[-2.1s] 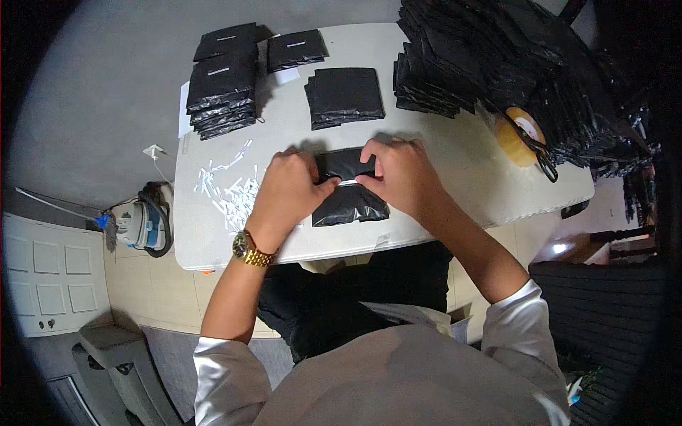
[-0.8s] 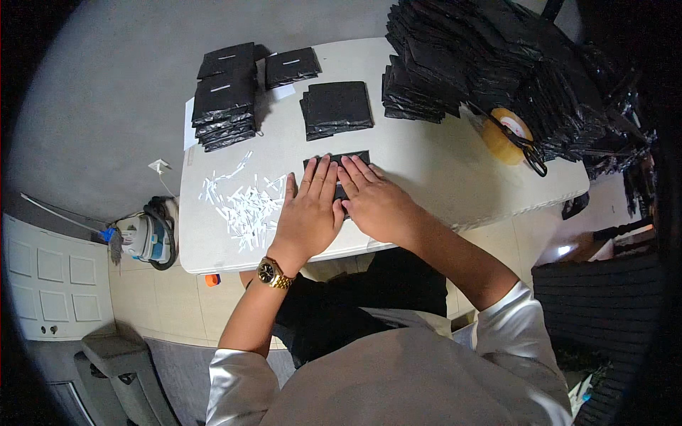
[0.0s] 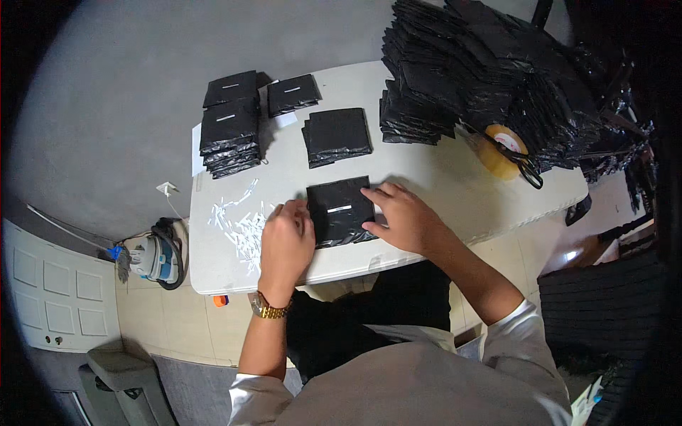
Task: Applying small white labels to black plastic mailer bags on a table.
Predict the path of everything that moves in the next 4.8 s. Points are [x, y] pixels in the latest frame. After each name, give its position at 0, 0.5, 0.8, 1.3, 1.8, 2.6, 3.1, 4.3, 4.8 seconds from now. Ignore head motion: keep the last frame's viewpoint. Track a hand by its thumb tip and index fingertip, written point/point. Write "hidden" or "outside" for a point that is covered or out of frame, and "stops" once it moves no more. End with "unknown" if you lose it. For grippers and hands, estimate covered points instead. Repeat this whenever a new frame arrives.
black plastic mailer bag: [340, 212] [337, 195] [321, 161] [286, 88] stops
black plastic mailer bag: [339, 132] [339, 132] [339, 132] [339, 132] [339, 132] [343, 130] [345, 164] [348, 202] [350, 203]
left hand: [309, 216]/[305, 203] [318, 201]/[308, 187] [302, 170]/[293, 159] [276, 113]/[271, 100] [294, 110]/[280, 102] [327, 138]/[319, 127] [322, 172]/[313, 167] [345, 217]/[339, 182] [342, 218]/[337, 186]
right hand: [367, 226]/[369, 188] [359, 211]/[364, 166] [340, 169]/[342, 159] [296, 88]/[303, 81] [306, 103]/[314, 88] [361, 141]/[364, 119] [376, 181]/[366, 157] [357, 219]/[355, 181] [369, 217]/[368, 181]

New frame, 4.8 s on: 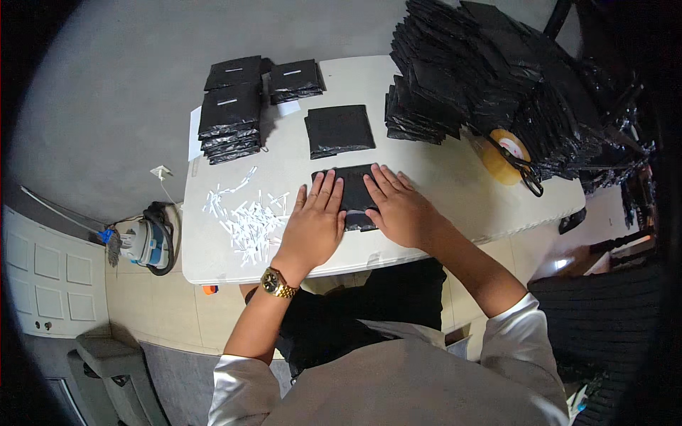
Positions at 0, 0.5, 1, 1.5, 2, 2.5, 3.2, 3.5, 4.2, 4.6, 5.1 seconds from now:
small white label: hidden hidden hidden [258, 226] [270, 209] [323, 202] [342, 208] stops
left hand: [341, 212]/[339, 179] [333, 220]/[329, 190] [241, 246]/[240, 238] [248, 239]/[246, 230] [250, 217]/[249, 205] [310, 206]/[305, 205] [332, 210]/[322, 205] [332, 210]/[321, 205] [327, 228]/[333, 209] [269, 245]/[269, 253] [224, 285]/[220, 266]
right hand: [369, 212]/[370, 175] [368, 221]/[372, 186] [278, 230]/[273, 215] [274, 227]/[274, 219] [280, 208]/[282, 202] [335, 201]/[338, 200] [352, 207]/[360, 201] [353, 207]/[364, 201] [364, 225]/[359, 205] [303, 263]/[308, 253] [249, 286]/[248, 276]

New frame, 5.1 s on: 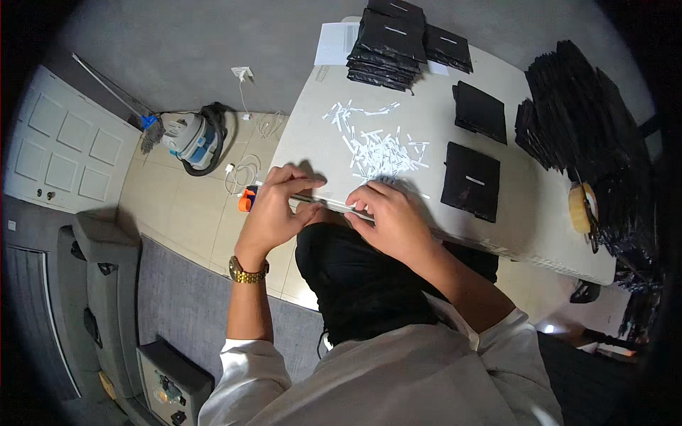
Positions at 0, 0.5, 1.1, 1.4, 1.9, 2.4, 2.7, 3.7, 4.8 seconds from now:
piece of clear tape: [328, 204] [346, 202] [461, 179] [487, 181] [482, 175] [479, 174] [477, 176] [464, 182] hidden
left hand: [312, 206]/[321, 183] [330, 193]/[331, 187] [429, 168]/[436, 161] [481, 179]/[481, 172] [472, 167]/[468, 169] [471, 165]/[467, 167] [467, 168]/[463, 169] [444, 172]/[436, 163] [457, 202]/[466, 178]
right hand: [350, 216]/[355, 206] [362, 222]/[366, 192] [484, 196]/[482, 190] [494, 184]/[491, 179] [496, 180]/[494, 171] [491, 180]/[488, 176] [489, 183]/[488, 184] [479, 191]/[488, 193] [469, 207]/[474, 186]

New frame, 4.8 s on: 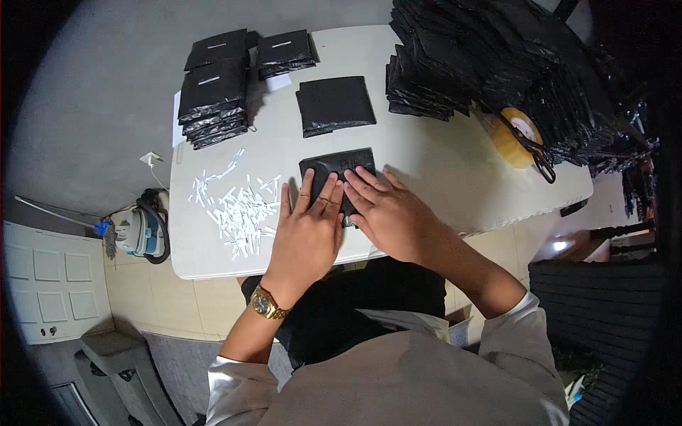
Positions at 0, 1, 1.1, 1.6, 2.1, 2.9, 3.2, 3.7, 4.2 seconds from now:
black plastic mailer bag: [339, 184] [339, 184] [344, 189] [333, 171] [299, 52] [287, 53] [284, 47] stops
black plastic mailer bag: [337, 102] [337, 102] [337, 102] [337, 102] [337, 102] [337, 102] [337, 102] [345, 103] [348, 170]
small white label: [342, 190] [342, 190] [344, 189] [333, 171] [300, 50] [288, 50] [282, 44] stops
left hand: [336, 220]/[338, 188] [331, 202]/[323, 165] [312, 191]/[306, 166] [310, 173]/[302, 155] [273, 85]/[261, 66] [283, 68]/[268, 64] [285, 68]/[267, 63] [327, 114]/[320, 101] [322, 170]/[316, 158]
right hand: [352, 219]/[353, 190] [367, 203]/[361, 163] [373, 200]/[367, 162] [360, 182]/[359, 129] [318, 60]/[321, 52] [299, 57]/[310, 45] [305, 61]/[316, 46] [364, 118]/[368, 95] [375, 175]/[373, 150]

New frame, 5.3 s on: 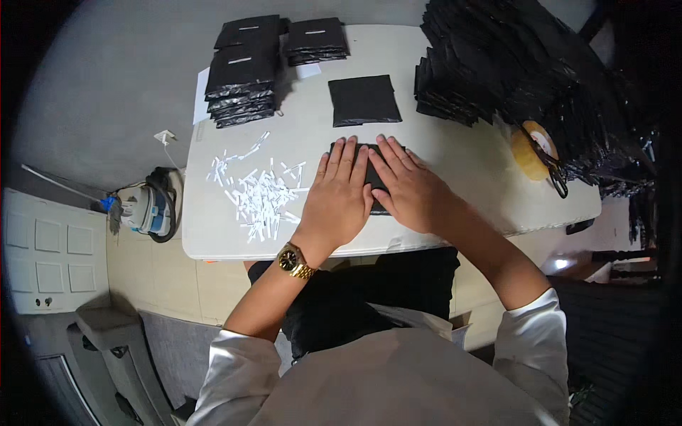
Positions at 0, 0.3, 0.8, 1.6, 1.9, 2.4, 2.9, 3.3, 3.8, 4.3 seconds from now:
small white label: hidden hidden hidden hidden [280, 189] [294, 171] [336, 173] [370, 164] [369, 172] [370, 175]
left hand: [366, 185]/[363, 147] [362, 192]/[356, 151] [258, 202]/[260, 191] [266, 200]/[264, 188] [279, 197]/[277, 182] [275, 198]/[273, 185] [335, 172]/[338, 144] [357, 158]/[360, 149] [351, 173]/[345, 167] [352, 172]/[344, 166]
right hand: [376, 193]/[375, 151] [384, 199]/[387, 155] [338, 202]/[330, 177] [295, 188]/[293, 180] [293, 189]/[292, 183] [302, 169]/[302, 164] [344, 167]/[342, 164] [374, 175]/[370, 171] [379, 173]/[383, 169] [389, 182]/[391, 171]

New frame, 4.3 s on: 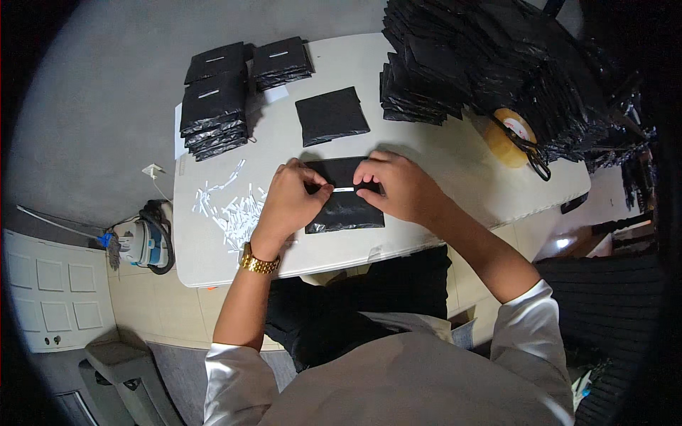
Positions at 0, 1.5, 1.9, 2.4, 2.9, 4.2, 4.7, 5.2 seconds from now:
piece of clear tape: hidden hidden hidden [352, 214] [350, 193] [340, 179] [340, 186] [339, 190]
left hand: [327, 188]/[320, 184] [340, 248]/[336, 239] [375, 276]/[372, 272] [330, 218]/[336, 214] [333, 191]/[328, 190] [326, 176]/[323, 178] [327, 184]/[321, 184] [317, 194]/[307, 189]
right hand: [363, 193]/[364, 182] [395, 218]/[387, 203] [400, 243]/[393, 227] [367, 217]/[364, 211] [368, 196]/[366, 196] [352, 178]/[351, 173] [352, 185]/[357, 181] [362, 189]/[368, 173]

